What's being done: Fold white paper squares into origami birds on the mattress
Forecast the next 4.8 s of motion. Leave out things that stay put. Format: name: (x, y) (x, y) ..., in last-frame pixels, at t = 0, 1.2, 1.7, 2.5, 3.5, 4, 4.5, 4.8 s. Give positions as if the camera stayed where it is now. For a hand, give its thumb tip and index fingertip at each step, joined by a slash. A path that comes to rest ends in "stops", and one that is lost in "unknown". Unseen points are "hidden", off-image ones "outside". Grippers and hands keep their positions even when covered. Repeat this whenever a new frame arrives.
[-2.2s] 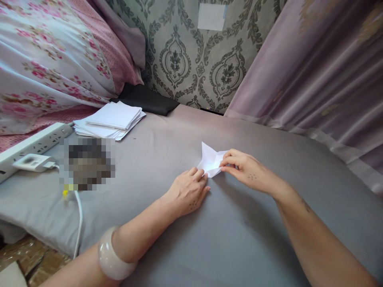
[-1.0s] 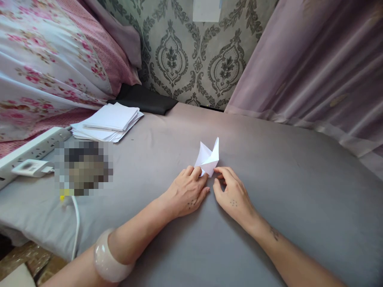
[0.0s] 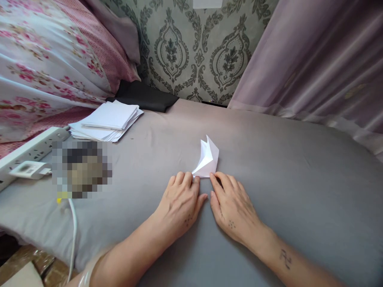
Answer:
partly folded white origami paper: (207, 159) (205, 160) (203, 159) (204, 159) (214, 158) (228, 161) (281, 132) (285, 131)
left hand: (205, 194)/(199, 185) (193, 190)/(190, 189) (179, 180)/(174, 188) (177, 180)/(173, 186) (195, 179)/(199, 162) (210, 163)/(213, 155) (262, 115)/(248, 113) (291, 121)/(272, 121)
right hand: (214, 193)/(209, 175) (199, 193)/(195, 179) (192, 196)/(193, 180) (198, 199)/(200, 183) (211, 181)/(205, 172) (234, 188)/(222, 174) (295, 169)/(261, 160) (288, 152)/(275, 148)

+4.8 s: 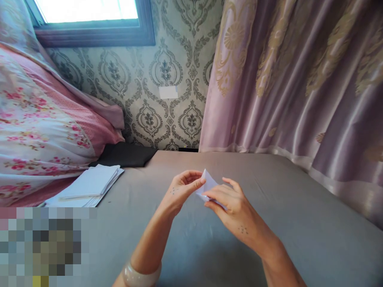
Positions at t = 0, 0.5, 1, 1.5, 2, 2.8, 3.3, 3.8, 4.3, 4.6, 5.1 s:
partly folded white origami paper: (207, 186) (213, 190) (218, 191) (216, 179) (218, 180) (215, 184) (215, 166) (222, 165) (218, 165) (215, 166) (218, 166)
left hand: (206, 180)/(204, 177) (211, 183)/(215, 183) (211, 185)/(214, 187) (209, 180)/(211, 177) (212, 184)/(217, 180) (214, 188)/(222, 183) (197, 170)/(200, 164) (210, 180)/(214, 173) (209, 182)/(211, 179) (207, 185)/(213, 184) (204, 184)/(209, 182)
right hand: (208, 201)/(202, 199) (214, 187)/(212, 188) (227, 181)/(223, 178) (215, 186)/(213, 176) (217, 183)/(215, 181) (218, 184)/(216, 187) (230, 178)/(229, 170) (218, 181)/(218, 172) (222, 182)/(218, 177) (222, 182)/(220, 177) (221, 184)/(233, 162)

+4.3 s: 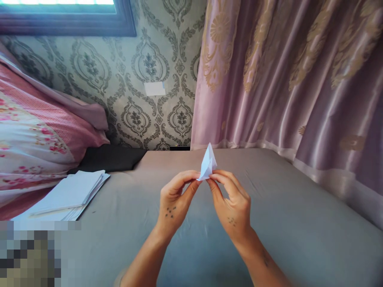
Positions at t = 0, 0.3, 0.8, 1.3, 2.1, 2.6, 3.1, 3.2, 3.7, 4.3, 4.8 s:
partly folded white origami paper: (208, 164) (206, 165) (209, 165) (212, 169) (207, 184) (204, 178) (199, 187) (199, 187) (200, 186) (196, 194) (195, 183)
left hand: (200, 182)/(202, 179) (198, 186)/(204, 184) (195, 185)/(200, 183) (197, 189)/(202, 185) (202, 195)/(205, 193) (201, 184)/(200, 184) (197, 192)/(198, 190) (198, 194)/(198, 192) (200, 187)/(197, 191) (199, 178)/(200, 184) (188, 170)/(191, 172)
right hand: (213, 181)/(209, 177) (214, 182)/(211, 177) (212, 183)/(223, 160) (211, 183)/(213, 171) (208, 197)/(203, 190) (210, 188)/(213, 176) (209, 194)/(205, 194) (209, 195)/(206, 196) (208, 192)/(208, 193) (205, 187)/(208, 184) (199, 185)/(196, 180)

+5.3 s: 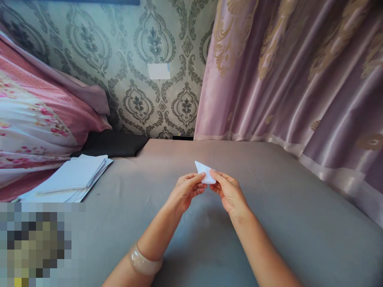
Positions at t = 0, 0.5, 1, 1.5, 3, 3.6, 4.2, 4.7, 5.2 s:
partly folded white origami paper: (205, 173) (201, 172) (204, 171) (207, 172) (211, 170) (212, 173) (210, 171) (209, 171) (213, 182)
left hand: (208, 173)/(206, 177) (200, 171)/(197, 178) (198, 176)/(206, 163) (204, 168)/(199, 160) (210, 175)/(210, 174) (210, 176)/(211, 176) (209, 176)/(210, 164) (207, 173)/(208, 175) (212, 173)/(209, 167)
right hand: (210, 170)/(210, 174) (204, 175)/(205, 179) (212, 173)/(213, 177) (224, 164)/(224, 169) (215, 173)/(213, 173) (216, 177)/(212, 177) (218, 178)/(218, 178) (214, 177)/(218, 171) (215, 173)/(213, 172)

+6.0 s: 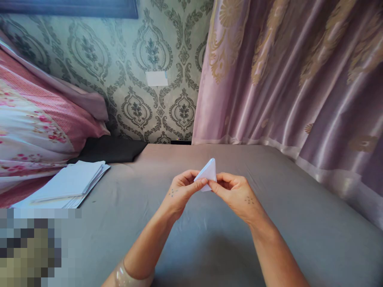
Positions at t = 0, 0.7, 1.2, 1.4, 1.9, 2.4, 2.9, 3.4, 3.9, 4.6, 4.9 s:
partly folded white origami paper: (207, 174) (202, 173) (200, 184) (198, 186) (196, 189) (193, 191) (207, 205) (223, 199) (223, 201) (229, 208) (230, 207)
left hand: (209, 180)/(207, 178) (204, 177)/(203, 177) (204, 176)/(206, 176) (203, 173)/(205, 179) (201, 172)/(201, 175) (192, 168)/(197, 178) (217, 196)/(218, 192) (218, 193)/(215, 188) (224, 200)/(225, 201) (226, 203)/(235, 205) (230, 209)/(236, 204)
right hand: (208, 181)/(204, 181) (208, 180)/(204, 181) (205, 187)/(205, 196) (203, 189)/(207, 199) (200, 191)/(201, 197) (197, 196)/(198, 201) (211, 209)/(210, 210) (228, 207)/(221, 204) (226, 220)/(220, 204) (234, 206)/(231, 203) (238, 206)/(239, 206)

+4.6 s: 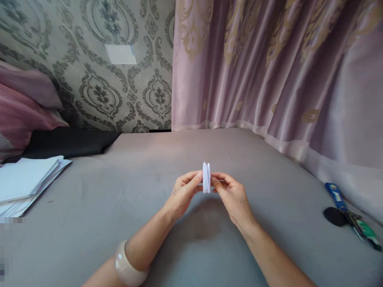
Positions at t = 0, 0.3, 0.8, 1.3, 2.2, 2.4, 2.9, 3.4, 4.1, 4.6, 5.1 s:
left hand: (203, 172)/(212, 175) (206, 177)/(212, 174) (207, 178)/(209, 176) (206, 179)/(205, 177) (201, 186)/(206, 187) (201, 185)/(205, 187) (200, 184)/(205, 186) (204, 183)/(200, 183) (211, 184)/(212, 184) (209, 179)/(212, 181) (209, 178)/(211, 183)
right hand: (211, 177)/(209, 175) (214, 175)/(216, 176) (214, 174)/(211, 177) (211, 182)/(206, 181) (214, 187)/(208, 187) (215, 187)/(208, 187) (215, 189)/(210, 193) (212, 185)/(211, 186) (211, 181)/(211, 184) stops

